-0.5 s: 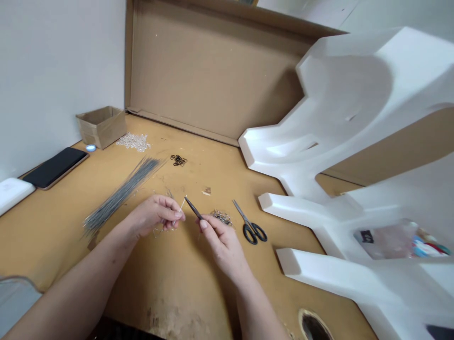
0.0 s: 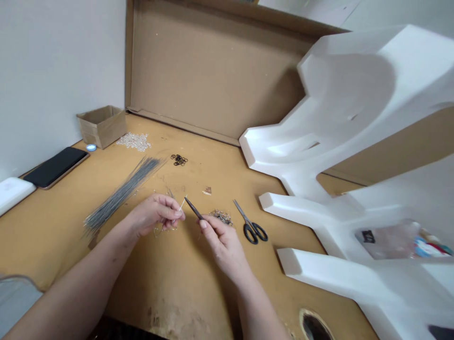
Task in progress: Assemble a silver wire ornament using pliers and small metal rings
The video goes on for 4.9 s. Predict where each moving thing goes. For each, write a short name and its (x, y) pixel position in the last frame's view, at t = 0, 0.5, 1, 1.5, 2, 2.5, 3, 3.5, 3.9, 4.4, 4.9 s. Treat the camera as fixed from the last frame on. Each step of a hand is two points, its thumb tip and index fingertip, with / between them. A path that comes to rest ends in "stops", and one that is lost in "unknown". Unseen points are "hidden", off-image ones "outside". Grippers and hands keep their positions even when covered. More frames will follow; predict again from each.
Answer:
thin metal pin: (182, 205) (180, 206) (181, 205) (180, 213) (180, 212) (183, 202) (177, 199) (175, 196) (174, 196) (179, 201) (177, 202)
left hand: (183, 216)/(181, 219) (181, 216)/(180, 218) (180, 216)/(179, 218) (180, 216)/(177, 217) (179, 213)/(180, 215) (186, 204)/(183, 201) (180, 197)/(173, 196) (177, 196)/(173, 195) (175, 194)/(172, 194) (180, 199)/(177, 200) (176, 201)/(175, 205)
right hand: (200, 220)/(196, 230) (200, 221)/(197, 232) (200, 219)/(194, 226) (200, 221)/(200, 217) (198, 220)/(201, 215) (207, 216)/(207, 215) (206, 218)/(207, 216) (202, 220)/(206, 218) (199, 221)/(203, 222) (199, 221)/(203, 219) (195, 223)/(199, 224)

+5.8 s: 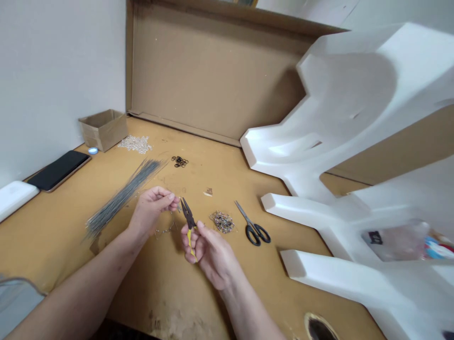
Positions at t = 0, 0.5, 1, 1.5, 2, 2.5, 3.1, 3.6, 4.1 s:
left hand: (177, 194)/(172, 197) (179, 197)/(173, 199) (178, 198)/(174, 200) (179, 200)/(176, 205) (175, 193)/(170, 196) (179, 199)/(176, 200) (180, 200)/(180, 201) (182, 202)/(183, 203) (181, 204)/(179, 208)

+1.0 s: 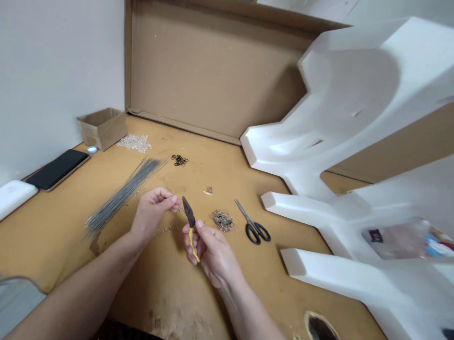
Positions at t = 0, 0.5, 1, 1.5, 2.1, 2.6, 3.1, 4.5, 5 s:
yellow-handled pliers: (192, 224) (192, 225) (193, 223) (190, 223) (194, 222) (193, 223) (197, 224) (195, 227) (195, 241)
thin metal pin: (178, 199) (178, 200) (175, 195) (178, 198) (181, 199) (182, 199) (181, 204) (178, 208) (173, 215)
left hand: (178, 197)/(174, 199) (179, 199)/(176, 204) (175, 192)/(170, 195) (179, 198)/(176, 200) (180, 199)/(180, 200) (182, 201)/(183, 202) (181, 203)/(180, 207) (178, 209)/(174, 214) (175, 201)/(168, 203)
right hand: (195, 217)/(184, 228) (192, 220)/(183, 233) (196, 220)/(183, 230) (191, 221)/(180, 231) (194, 219)/(184, 230) (193, 219)/(183, 230) (194, 223)/(187, 233) (191, 228)/(193, 232) (195, 247)/(193, 241)

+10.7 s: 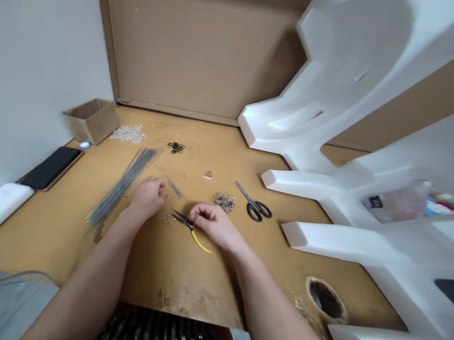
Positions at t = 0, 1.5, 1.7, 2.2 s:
left hand: (162, 191)/(164, 190) (158, 192)/(160, 198) stops
right hand: (190, 216)/(191, 222) (194, 224)/(193, 232) (193, 216)/(193, 223) (189, 218)/(190, 223)

